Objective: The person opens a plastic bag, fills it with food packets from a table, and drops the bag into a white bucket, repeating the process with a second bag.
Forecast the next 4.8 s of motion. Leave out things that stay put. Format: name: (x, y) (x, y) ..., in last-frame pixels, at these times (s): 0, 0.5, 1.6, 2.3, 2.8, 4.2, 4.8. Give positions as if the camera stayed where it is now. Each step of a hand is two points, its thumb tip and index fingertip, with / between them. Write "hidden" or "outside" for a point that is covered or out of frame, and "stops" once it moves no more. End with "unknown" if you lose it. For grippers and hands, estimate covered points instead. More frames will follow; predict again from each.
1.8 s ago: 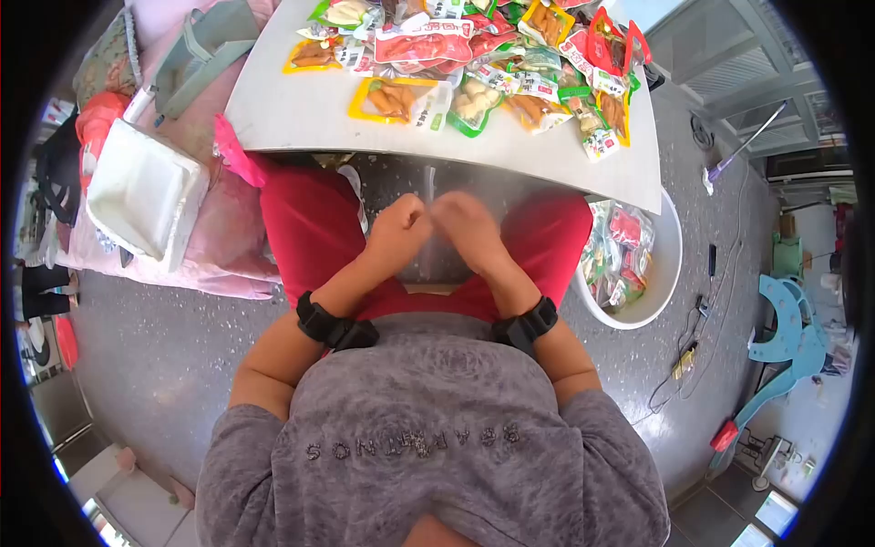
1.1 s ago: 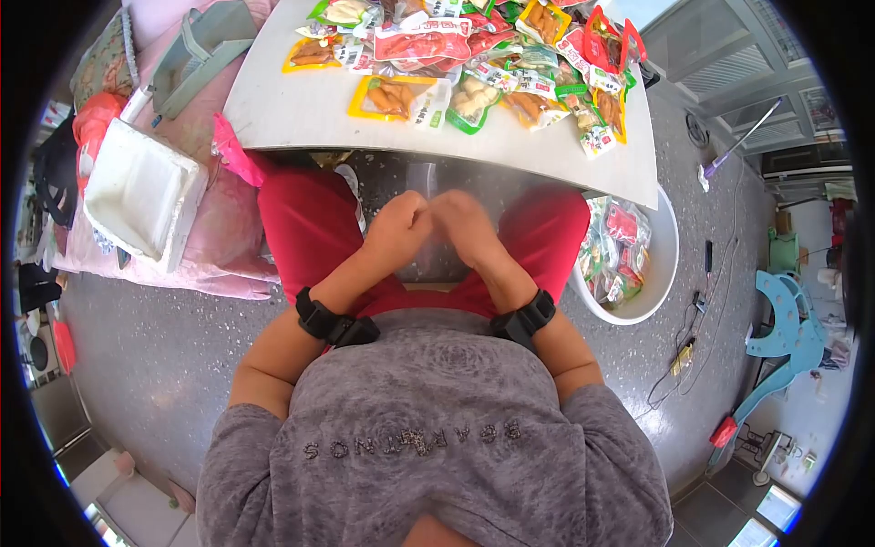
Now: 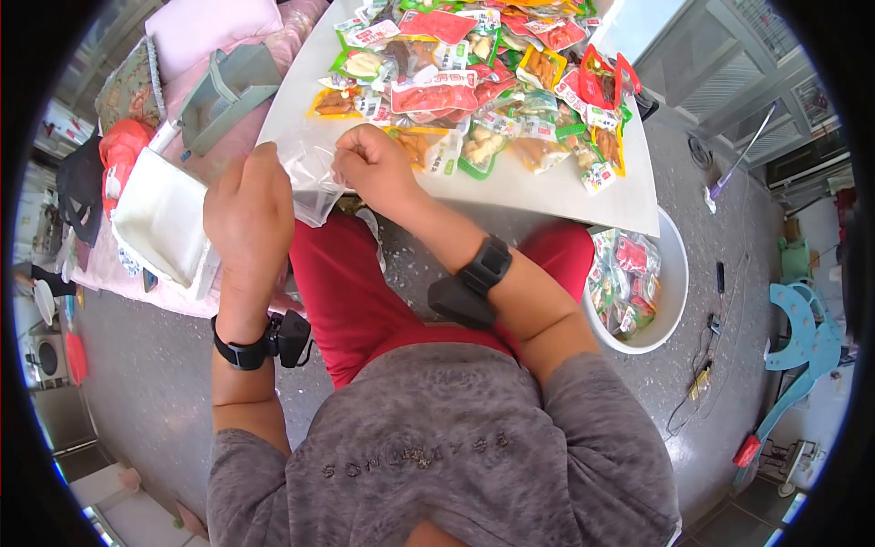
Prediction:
clear zip plastic bag: (309, 178) (335, 149) (333, 157) (360, 159) (377, 156) (362, 149) (360, 148)
yellow-edged snack packet: (421, 148) (421, 148) (437, 149) (441, 160) (376, 156) (360, 146) (356, 144)
yellow-edged snack packet: (537, 152) (537, 152) (537, 152) (537, 152) (537, 152) (537, 153) (480, 163)
left hand: (272, 163)/(274, 151) (364, 151)/(361, 153) (380, 151)/(379, 152) (413, 151)/(407, 152) (410, 148)/(407, 151) (413, 160)/(412, 157) (415, 149)/(409, 150)
right hand: (339, 156)/(339, 157) (451, 132)/(463, 125) (469, 146)/(469, 137) (460, 156)/(453, 148) (415, 155)/(417, 155) (546, 158)/(549, 160) (515, 169)/(517, 166)

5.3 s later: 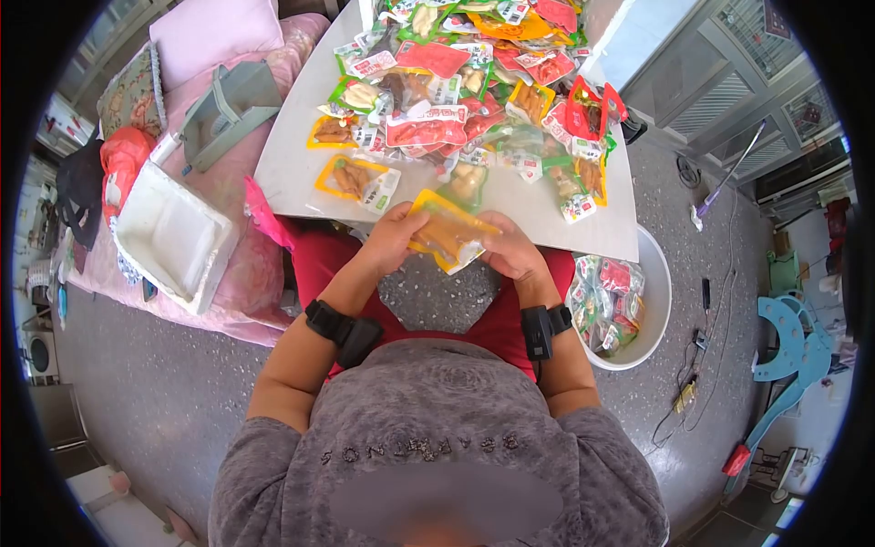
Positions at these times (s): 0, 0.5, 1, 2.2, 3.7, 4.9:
yellow-edged snack packet: (450, 230) (454, 224) (483, 228) (436, 191) (363, 180) (363, 179)
yellow-edged snack packet: (340, 133) (340, 133) (340, 133) (340, 133) (337, 130) (305, 140)
left hand: (424, 210)/(432, 212) (418, 206)/(422, 215) (419, 220)/(404, 203) (394, 196)/(387, 197) (342, 144)/(336, 133) (300, 137)/(279, 133)
right hand: (485, 234)/(473, 219) (480, 225)/(476, 216) (506, 227)/(501, 221) (444, 189)/(439, 181) (417, 202)/(412, 203) (441, 206)/(436, 203)

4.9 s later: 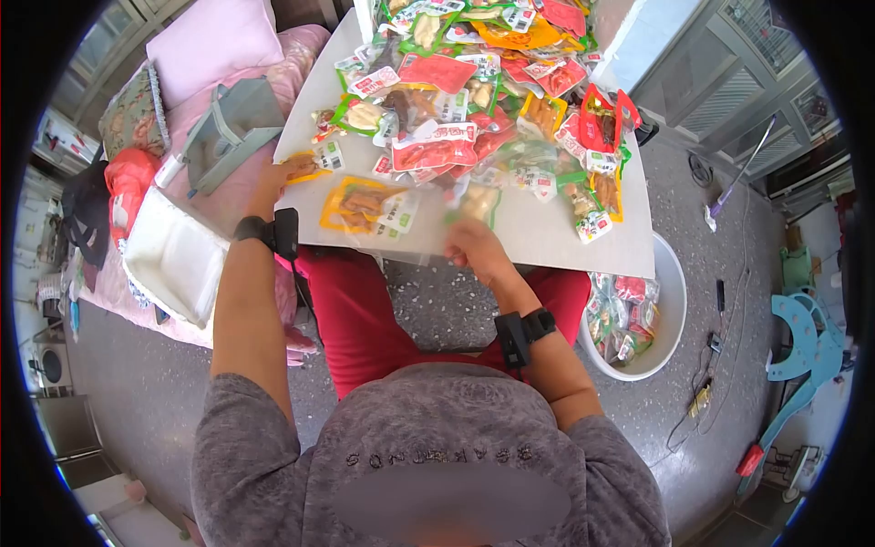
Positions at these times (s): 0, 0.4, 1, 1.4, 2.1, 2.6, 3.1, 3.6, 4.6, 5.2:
clear zip plastic bag: (380, 213) (377, 216) (374, 214) (378, 211) (378, 221) (381, 231) (381, 232) (386, 235) (418, 218) (464, 292)
yellow-edged snack packet: (309, 164) (314, 169) (472, 233) (497, 234) (459, 241) (386, 236) (374, 232) (380, 235) (415, 238) (476, 310)
left hand: (303, 162)/(282, 157) (279, 181)/(272, 158) (385, 235)/(376, 215) (429, 246)/(419, 237) (426, 243)/(419, 238) (431, 259)/(425, 258) (426, 272)/(421, 268) (407, 295)/(412, 279) (361, 188)/(374, 190) (443, 271)/(454, 272)
right hand: (453, 234)/(447, 229) (446, 229)/(441, 223) (501, 233)/(497, 220) (525, 234)/(523, 218) (483, 235)/(479, 223) (435, 254)/(436, 259) (436, 262)/(430, 263) (470, 239)/(462, 221) (481, 208)/(476, 207) (535, 312)/(533, 303)

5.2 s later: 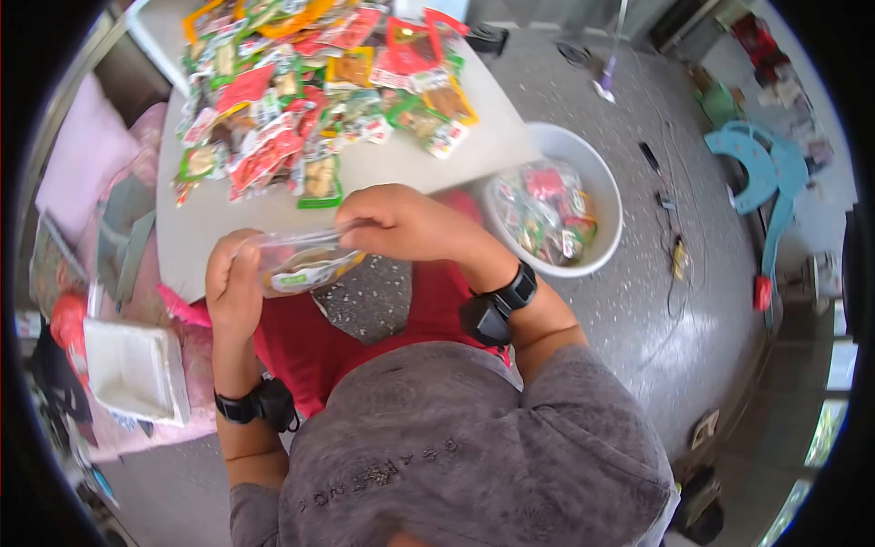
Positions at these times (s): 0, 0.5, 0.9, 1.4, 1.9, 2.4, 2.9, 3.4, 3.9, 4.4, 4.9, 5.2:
clear zip plastic bag: (308, 261) (463, 243) (585, 217) (575, 228) (575, 228) (575, 228) (575, 228) (575, 228) (575, 228) (575, 228) hidden hidden
yellow-edged snack packet: (310, 271) (471, 249) (589, 222) (580, 229) hidden hidden hidden hidden hidden hidden hidden hidden
small cream and silver snack packet: (183, 189) (183, 189) (183, 189) (183, 189) (183, 189) (179, 190) (182, 190) (268, 230) (485, 216) (567, 233) (546, 248) (546, 248)
left hand: (248, 249)/(263, 245) (353, 233)/(364, 232) (330, 247)/(337, 248) (330, 254)/(334, 258) (326, 236)/(327, 239) (183, 206)/(170, 195) (182, 195)/(171, 188) (246, 246)/(263, 227) (381, 262)/(380, 246) (329, 289)/(331, 282) (294, 282)/(295, 275) (232, 291)/(231, 283)
right hand: (351, 240)/(349, 234) (518, 243)/(520, 240) (610, 202)/(610, 204) (572, 255)/(570, 255) (524, 206)/(522, 203) (438, 217)/(434, 205) (425, 218)/(422, 208) (376, 216)/(377, 201) (499, 224)/(499, 210) (578, 235)/(576, 231) (571, 235)/(570, 233) (482, 210)/(481, 205)

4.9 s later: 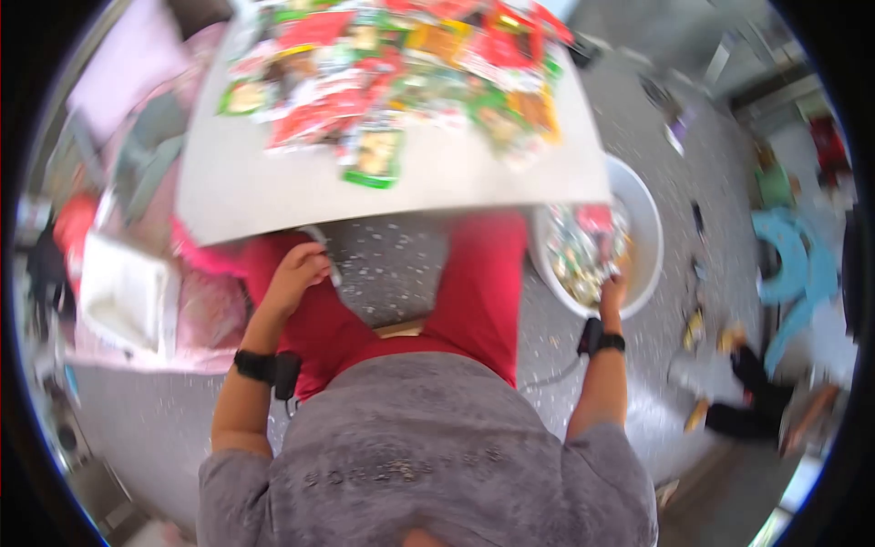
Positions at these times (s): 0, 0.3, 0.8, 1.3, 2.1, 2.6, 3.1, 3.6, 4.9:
clear zip plastic bag: hidden hidden hidden hidden (135, 291) (122, 284) (299, 222) (308, 228) (313, 227)
left hand: (319, 258)/(322, 250) (249, 252)/(250, 241) (147, 288)/(137, 289) (146, 290)/(144, 294) (140, 297)/(139, 299) (98, 271)/(104, 268) (280, 213)/(289, 217) (293, 218)/(298, 222) (296, 217)/(303, 222)
right hand: (609, 280)/(608, 278) (537, 237)/(538, 231) (461, 251)/(458, 246) (463, 252)/(460, 245) (462, 251)/(459, 244) (452, 236)/(453, 230) (302, 228)/(302, 218) (312, 233)/(308, 224) (315, 241)/(307, 229)

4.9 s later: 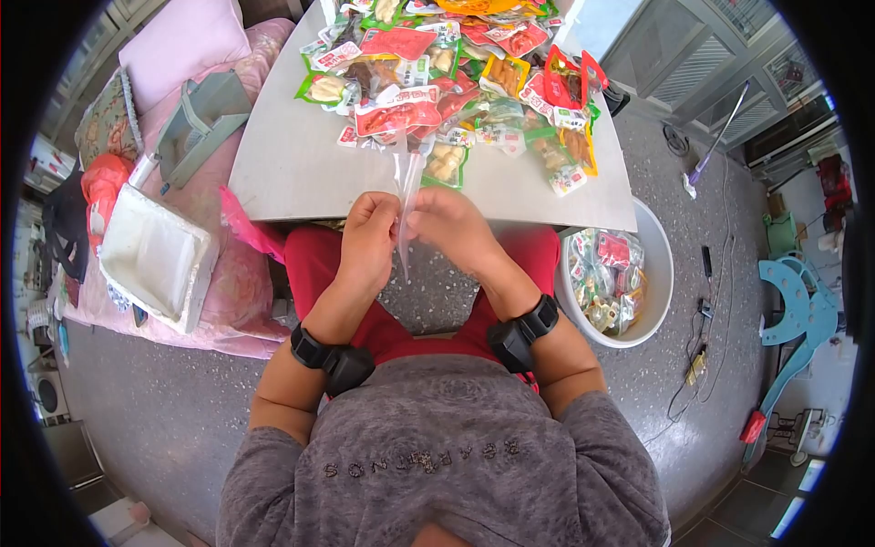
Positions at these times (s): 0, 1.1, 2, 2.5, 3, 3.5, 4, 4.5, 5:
clear zip plastic bag: (407, 208) (322, 219) (351, 172) (354, 175) (367, 172) (365, 178) (370, 180) (376, 184) (374, 165)
green-edged snack packet: (446, 161) (446, 161) (444, 168) (440, 179) (437, 194) (453, 203) (441, 185) (382, 182) (369, 163)
left hand: (391, 197)/(396, 202) (286, 219)/(284, 201) (390, 183)/(382, 190) (400, 185)/(391, 190) (401, 186)/(392, 189) (404, 192)/(397, 191) (409, 189)/(403, 186) (421, 194)/(414, 195) (410, 191)/(405, 192)
right hand: (410, 220)/(402, 208) (342, 194)/(343, 194) (434, 206)/(450, 185) (465, 166)/(480, 165) (460, 186)/(462, 183) (476, 187)/(471, 183) (460, 179)/(456, 174) (423, 202)/(420, 205) (463, 175)/(461, 168)

